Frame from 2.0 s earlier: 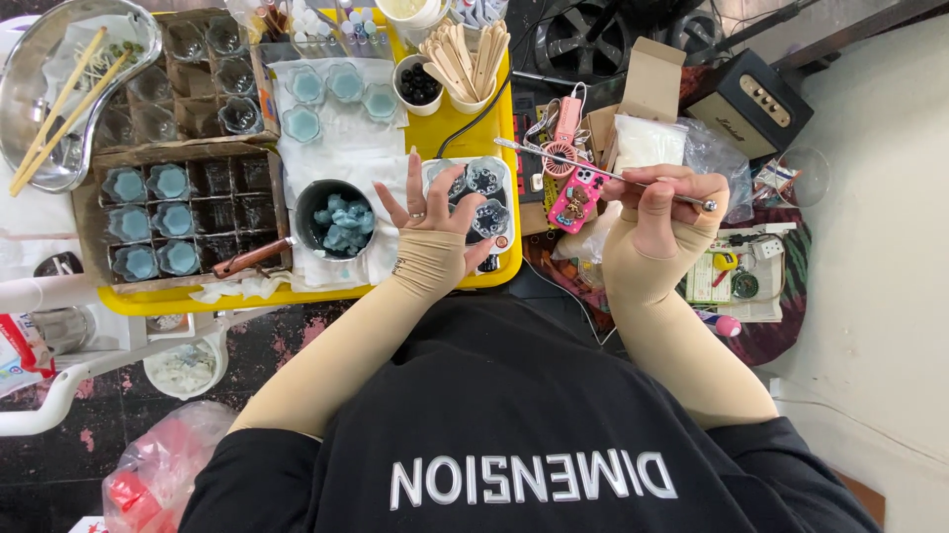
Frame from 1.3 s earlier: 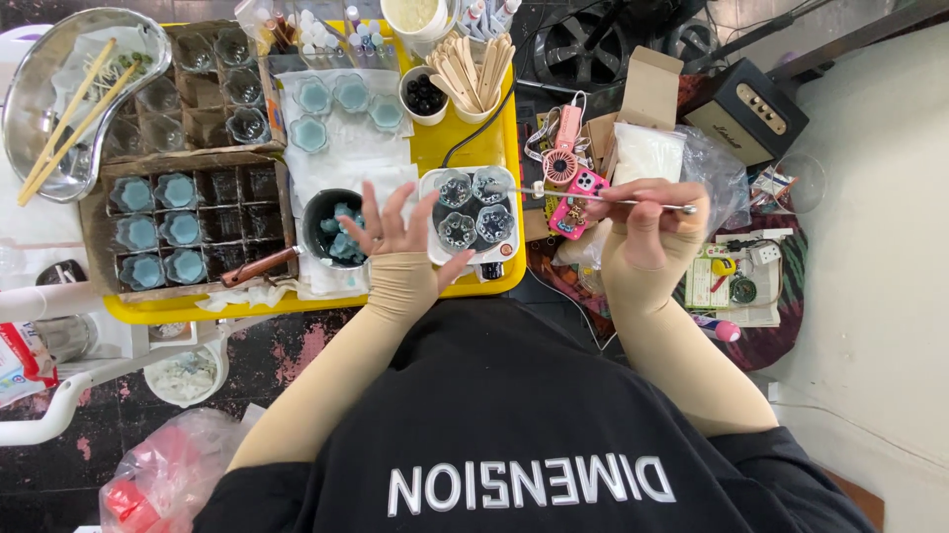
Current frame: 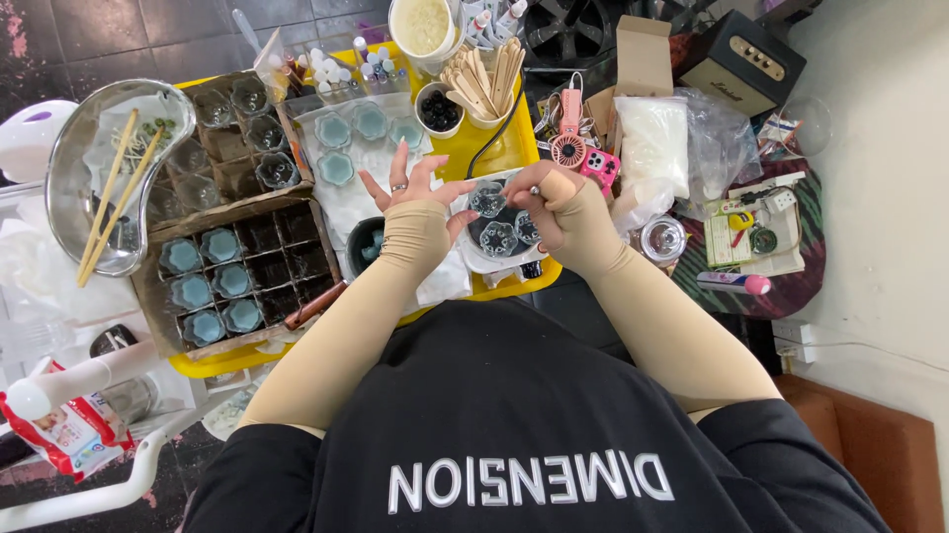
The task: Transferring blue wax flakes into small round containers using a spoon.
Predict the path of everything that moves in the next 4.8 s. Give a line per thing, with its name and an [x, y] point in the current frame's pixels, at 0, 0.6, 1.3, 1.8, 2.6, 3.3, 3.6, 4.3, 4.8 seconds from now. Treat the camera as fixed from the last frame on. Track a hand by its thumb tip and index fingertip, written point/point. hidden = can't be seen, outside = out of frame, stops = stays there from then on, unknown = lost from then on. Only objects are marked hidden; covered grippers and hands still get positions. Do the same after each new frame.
long thin metal spoon: [519, 194] [561, 197] [615, 223] [448, 294] [447, 307] [431, 268] [432, 267] [424, 276] [426, 275]
left hand: [474, 219]/[473, 194] [414, 234]/[401, 207] [353, 319]/[306, 303] [366, 311]/[348, 265] [361, 309]/[347, 271] [368, 293]/[353, 254] [368, 294]/[354, 252] [368, 297]/[355, 259] [364, 297]/[354, 263]
right hand: [516, 195]/[514, 197] [566, 187]/[561, 194] [628, 218]/[613, 223] [448, 300]/[443, 298] [455, 309]/[457, 310] [442, 280]/[438, 279] [446, 276]/[439, 274] [431, 284]/[435, 285] [442, 277]/[433, 279]

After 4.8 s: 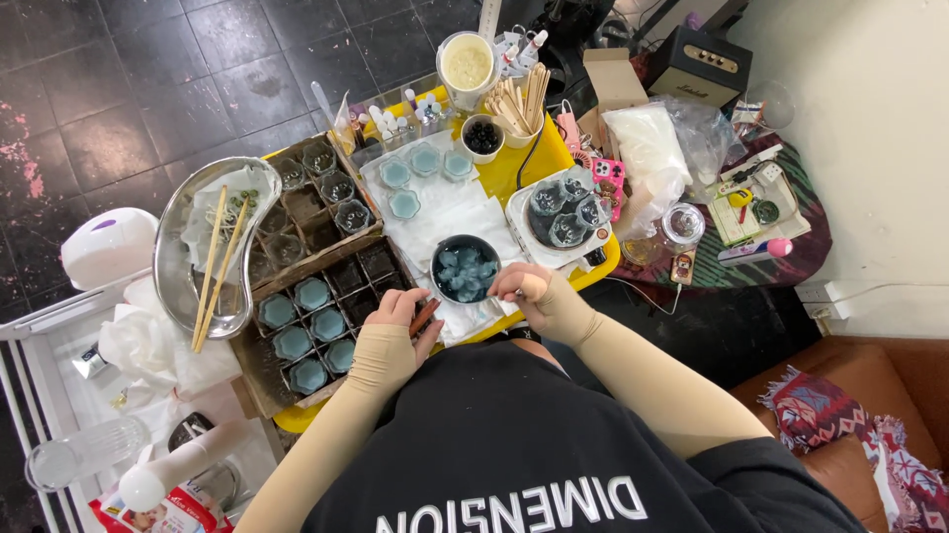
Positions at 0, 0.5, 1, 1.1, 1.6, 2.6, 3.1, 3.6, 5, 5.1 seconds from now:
long thin metal spoon: [497, 292] [500, 280] [503, 286] [512, 286] [542, 272] [550, 273] [555, 282] [545, 275] [591, 294] [577, 284]
right hand: [511, 291]/[505, 293] [511, 282]/[511, 285] [515, 289]/[515, 290] [525, 284]/[524, 288] [585, 266]/[589, 264] [587, 273]/[595, 270] [605, 286]/[616, 290] [588, 286]/[599, 288] [629, 298]/[642, 294] [620, 283]/[634, 277]

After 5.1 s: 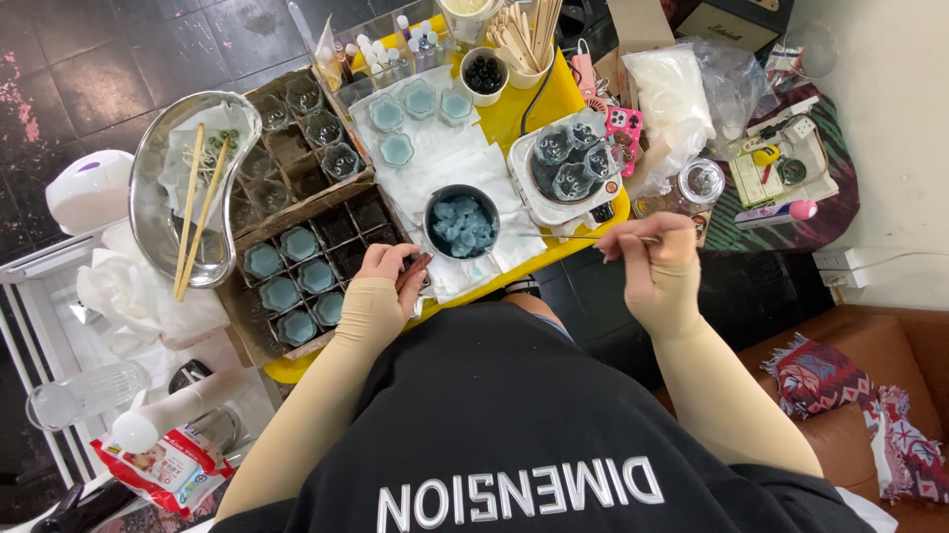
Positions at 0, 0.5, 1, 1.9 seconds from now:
long thin metal spoon: [578, 237] [547, 233] [660, 134] [589, 180]
left hand: [421, 274]/[416, 249] [426, 269]/[406, 238] [458, 239]/[442, 220] [554, 216]/[517, 189]
right hand: [625, 236]/[641, 229] [553, 231]/[553, 226] [729, 122]/[699, 126] [597, 185]/[589, 183]

